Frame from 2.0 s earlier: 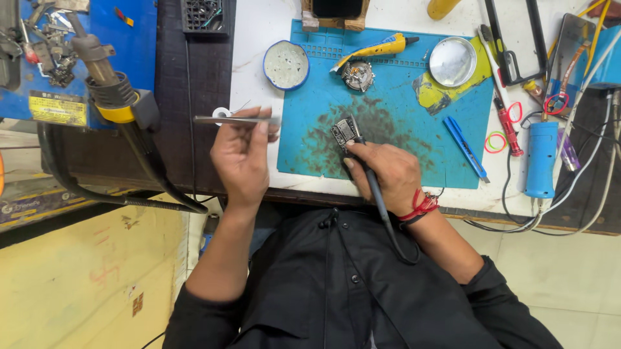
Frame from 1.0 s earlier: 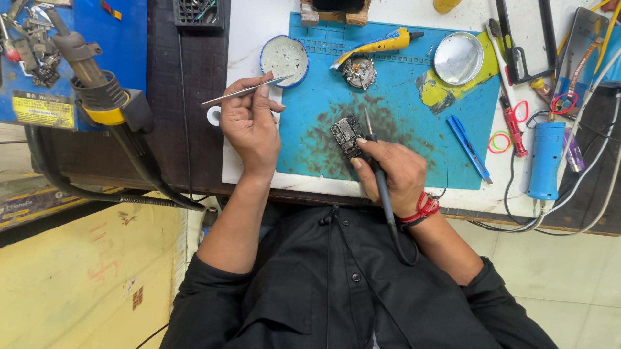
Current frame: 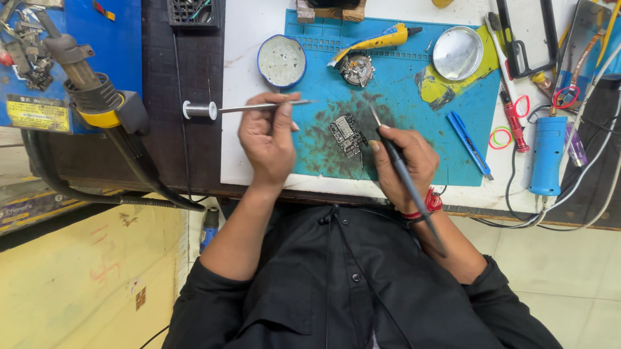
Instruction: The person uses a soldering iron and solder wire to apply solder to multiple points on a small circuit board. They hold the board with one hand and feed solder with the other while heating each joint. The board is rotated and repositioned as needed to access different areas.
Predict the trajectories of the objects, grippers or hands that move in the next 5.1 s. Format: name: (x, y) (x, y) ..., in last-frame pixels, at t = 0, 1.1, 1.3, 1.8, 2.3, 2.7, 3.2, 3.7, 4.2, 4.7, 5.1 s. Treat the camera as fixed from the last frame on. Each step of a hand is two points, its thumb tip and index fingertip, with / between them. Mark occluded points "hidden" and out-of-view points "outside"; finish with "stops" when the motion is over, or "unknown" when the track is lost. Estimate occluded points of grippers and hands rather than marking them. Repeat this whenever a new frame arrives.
metal tweezers: (264, 107) (310, 125) stops
left hand: (287, 105)/(283, 98) (329, 127)/(329, 121) stops
right hand: (374, 141)/(384, 129) (368, 148)/(376, 143) stops

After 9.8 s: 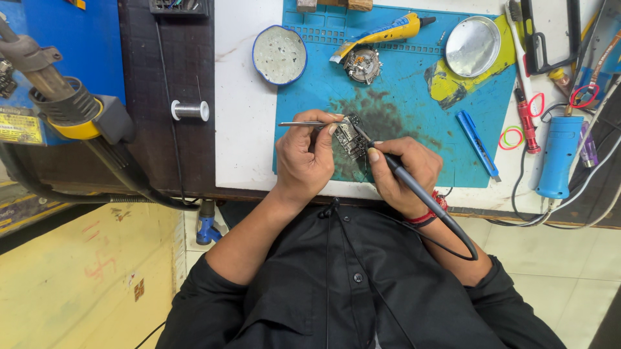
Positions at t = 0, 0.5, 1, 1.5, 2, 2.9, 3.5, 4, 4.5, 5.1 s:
gray soldering iron: (405, 175) (404, 174) (405, 174) (410, 177) (382, 182) (414, 174) stops
right hand: (372, 149)/(381, 148) (372, 149)/(380, 147) (372, 149)/(380, 147) (378, 148)/(384, 142) (362, 157)/(362, 139) (384, 146)/(388, 147) (380, 150)/(385, 153) stops

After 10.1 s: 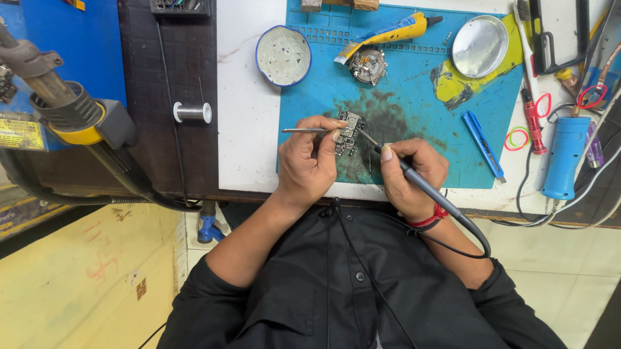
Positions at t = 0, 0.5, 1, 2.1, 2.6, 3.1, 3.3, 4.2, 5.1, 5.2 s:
right hand: (387, 147)/(391, 150) (388, 147)/(392, 150) (383, 156)/(391, 149) (382, 152)/(388, 150) (381, 152)/(388, 151) (381, 152)/(387, 152) (381, 152)/(387, 152) (380, 155)/(387, 154) stops

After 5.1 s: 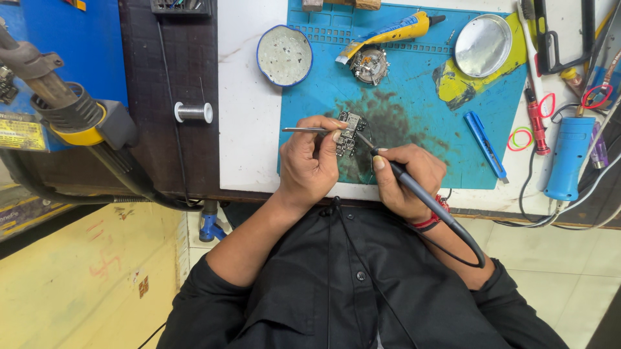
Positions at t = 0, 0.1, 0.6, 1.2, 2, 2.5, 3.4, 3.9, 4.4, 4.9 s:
metal tweezers: (315, 130) (315, 130) (315, 130) (315, 130) (315, 130) (283, 124) (307, 137) stops
gray soldering iron: (407, 179) (407, 180) (407, 182) (406, 183) (407, 183) (376, 163) (406, 185) stops
left hand: (335, 131)/(334, 123) (335, 131)/(334, 124) (336, 131)/(333, 123) (335, 131)/(332, 124) (335, 130)/(332, 123) (306, 122)/(296, 114) (325, 137)/(322, 132) stops
right hand: (378, 155)/(386, 155) (378, 155)/(386, 155) (377, 158)/(385, 157) (376, 159)/(384, 158) (378, 159)/(385, 158) (369, 148)/(361, 122) (376, 158)/(384, 153) (374, 158)/(378, 156) stops

